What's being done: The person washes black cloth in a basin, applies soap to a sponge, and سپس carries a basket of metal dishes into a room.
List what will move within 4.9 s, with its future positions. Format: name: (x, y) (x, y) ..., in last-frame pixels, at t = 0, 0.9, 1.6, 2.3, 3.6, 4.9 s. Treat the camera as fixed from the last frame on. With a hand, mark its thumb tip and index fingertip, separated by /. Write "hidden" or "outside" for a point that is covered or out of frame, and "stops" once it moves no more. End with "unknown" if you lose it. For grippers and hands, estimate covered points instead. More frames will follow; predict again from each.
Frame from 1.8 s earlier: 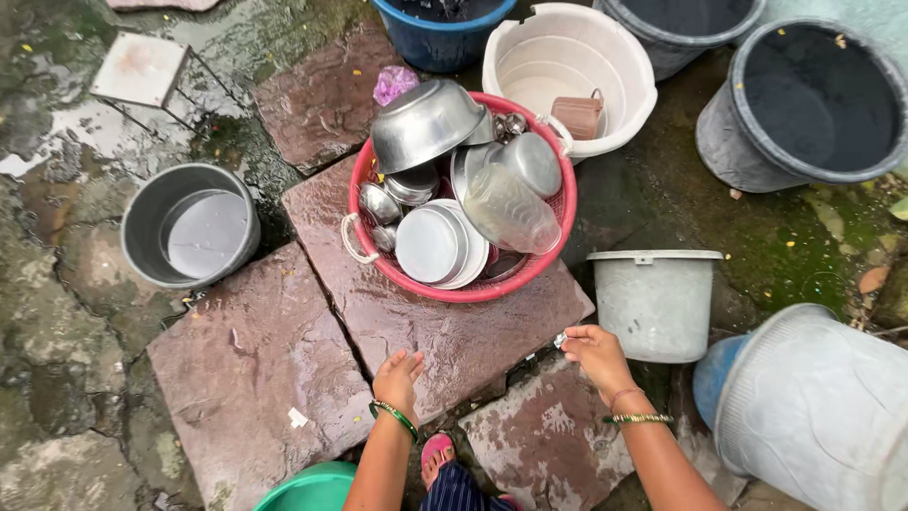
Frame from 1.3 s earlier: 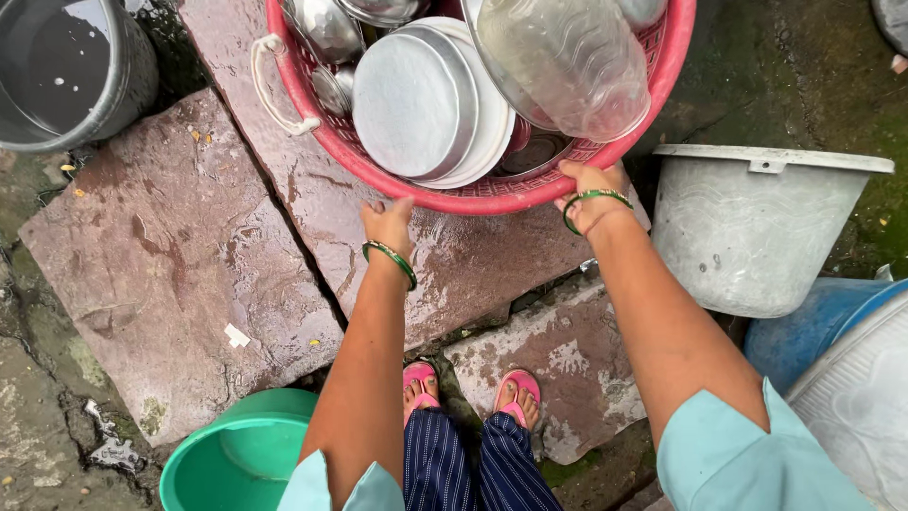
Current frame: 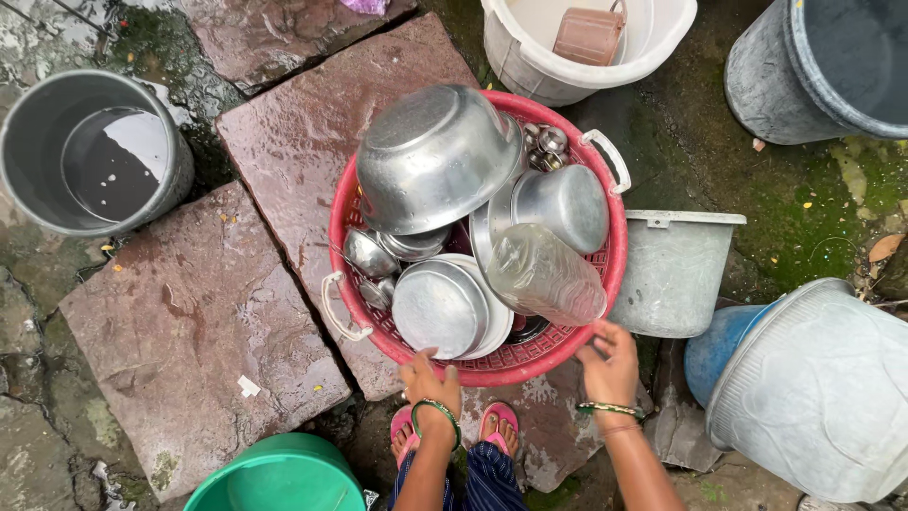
red plastic basket of metal dishes: (478, 238) (587, 250) stops
left hand: (448, 367)/(428, 347) (480, 274)/(478, 239) (476, 387)/(462, 347) outside outside outside
right hand: (579, 345)/(596, 321) (535, 211)/(534, 195) (628, 304)/(622, 269) outside outside outside

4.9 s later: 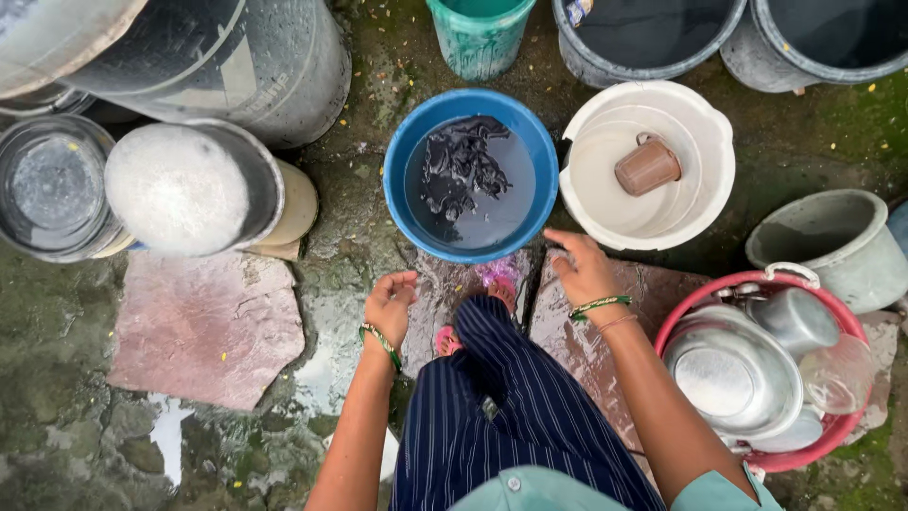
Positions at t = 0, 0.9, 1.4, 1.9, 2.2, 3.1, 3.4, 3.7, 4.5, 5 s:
black cloth: (463, 165) (472, 121) (493, 132) (500, 103) (479, 142) (479, 108) (473, 136) (478, 130) (481, 116) (493, 134)
left hand: (409, 293)/(414, 281) (465, 155)/(457, 113) (451, 169)/(459, 161) (470, 99)/(472, 96) (478, 164)/(484, 136) (490, 72)/(495, 76) (460, 135)/(476, 101) (459, 155)/(475, 140) (465, 108)/(467, 89) (451, 161)/(466, 139)
right hand: (555, 262)/(548, 233) (488, 160)/(476, 133) (494, 190)/(490, 178) (521, 50)/(511, 42) (503, 133)/(494, 116) (501, 137)/(516, 109) (483, 150)/(487, 136) (479, 157)/(487, 157) (495, 134)/(500, 130) (504, 126)/(506, 130)

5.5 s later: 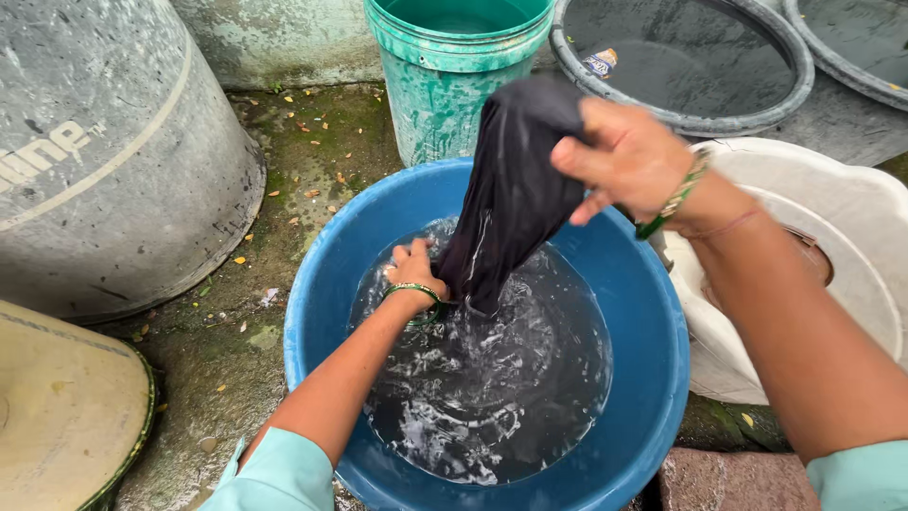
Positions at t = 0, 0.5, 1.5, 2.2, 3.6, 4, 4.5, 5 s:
black cloth: (511, 192) (476, 317) (319, 279) outside outside stops
black cloth: hidden hidden hidden hidden (491, 369) (546, 299) (496, 403) (532, 310)
left hand: (451, 297)/(436, 242) (437, 314)/(449, 278) (287, 241)/(238, 194) outside (418, 333)/(424, 315) (427, 337)/(412, 297) (465, 422)/(466, 381) (502, 314)/(499, 305)
right hand: (553, 147)/(555, 153) (529, 333)/(520, 329) (402, 241)/(406, 210) (136, 432)/outside (588, 304)/(597, 285) (603, 208)/(611, 196) (562, 417)/(530, 387) (582, 247)/(575, 245)

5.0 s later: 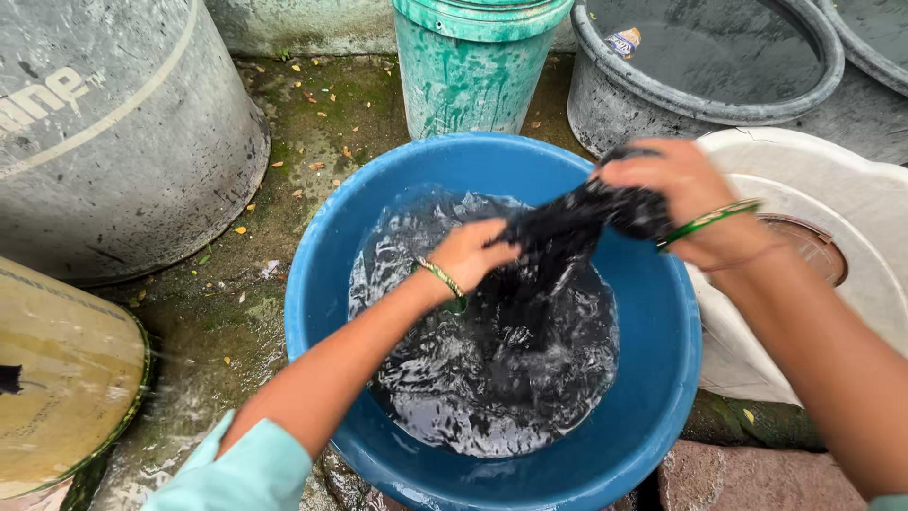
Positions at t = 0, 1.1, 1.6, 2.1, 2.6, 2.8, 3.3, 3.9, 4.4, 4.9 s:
black cloth: (553, 241) (501, 282) (521, 210) (499, 345) (514, 181) (532, 166) (482, 316) (532, 90) (392, 206) outside
left hand: (521, 249)/(518, 243) (492, 255)/(493, 247) (533, 165)/(527, 161) (471, 378)/(472, 337) (475, 341)/(457, 289) (448, 318)/(418, 287) (446, 320)/(437, 275) (481, 275)/(441, 217) (369, 177)/(341, 138) outside
right hand: (612, 172)/(603, 174) (520, 338)/(519, 277) (520, 220)/(530, 155) (543, 373)/(533, 367) (579, 126)/(579, 90) (607, 85)/(607, 66) (522, 348)/(527, 336) outside (483, 230)/(480, 191) (154, 264)/(21, 114)

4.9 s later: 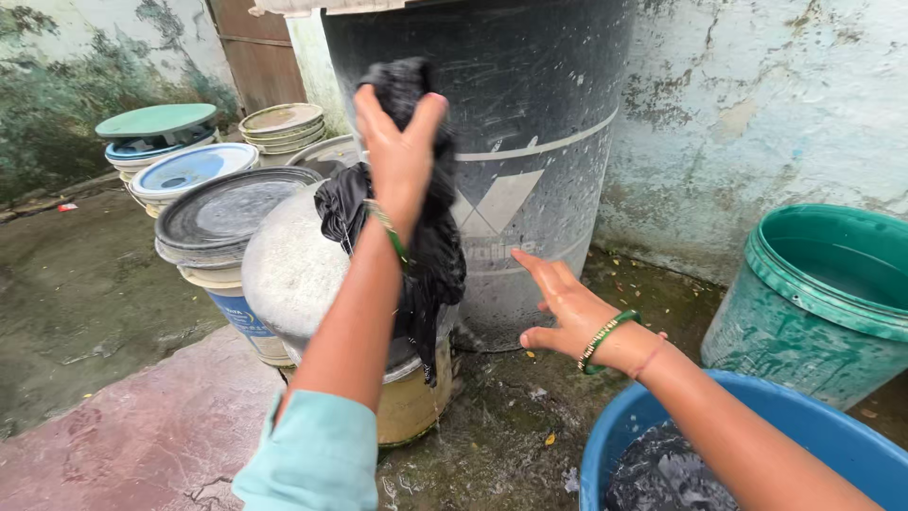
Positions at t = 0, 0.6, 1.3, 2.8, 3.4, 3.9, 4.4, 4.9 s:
black cloth: (423, 163) (130, 347) stops
blue plastic basin: (738, 454) (738, 454) (738, 454) (705, 403) (650, 474) (547, 482) (526, 490) (524, 496)
left hand: (436, 100)/(377, 78) (559, 291)/(536, 251) outside outside outside outside outside outside
right hand: (519, 340)/(515, 248) (625, 407)/(612, 339) outside outside outside outside outside outside/(545, 510)

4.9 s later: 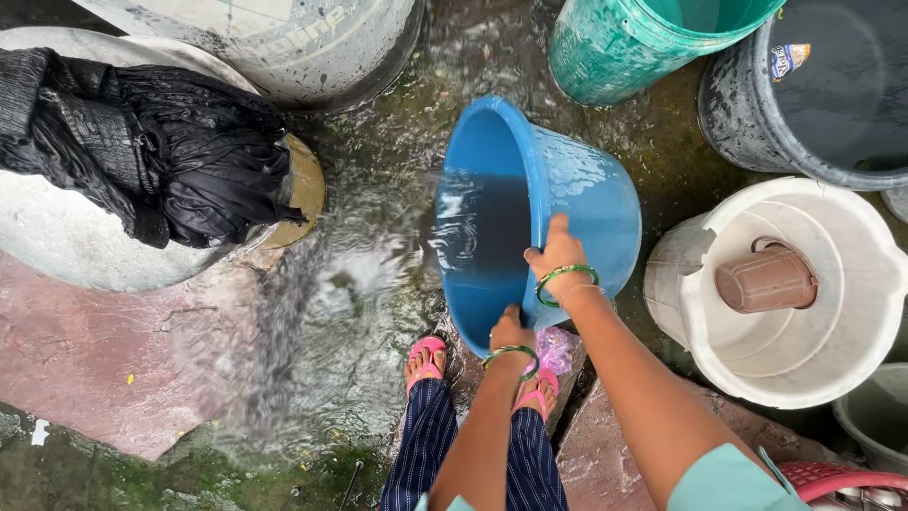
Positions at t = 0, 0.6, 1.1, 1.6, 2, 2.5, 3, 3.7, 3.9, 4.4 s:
blue plastic basin: (536, 224) (455, 242) (464, 240) (531, 226) (584, 325) (577, 321) (542, 274) (546, 309) stops
small brown plastic bucket: (765, 280) (765, 280) (765, 280) (765, 280) (765, 280) (765, 280) (765, 280) (765, 280) (765, 280) (787, 308)
left hand: (527, 321)/(517, 310) (433, 282)/(416, 276) (462, 320)/(443, 302) (499, 287)/(505, 281) (557, 340)/(527, 293) (529, 349)/(511, 319) (515, 332)/(496, 315) (658, 325)/(656, 317) (675, 332)/(680, 330) (678, 348)/(693, 335)
right hand: (527, 245)/(551, 230) (459, 323)/(459, 313) (484, 356)/(485, 344) (575, 309)/(570, 297) (589, 304)/(583, 299) (693, 328)/(707, 296) (678, 317)/(679, 303) (666, 334)/(675, 315) (688, 354)/(697, 345) (715, 366)/(748, 356)

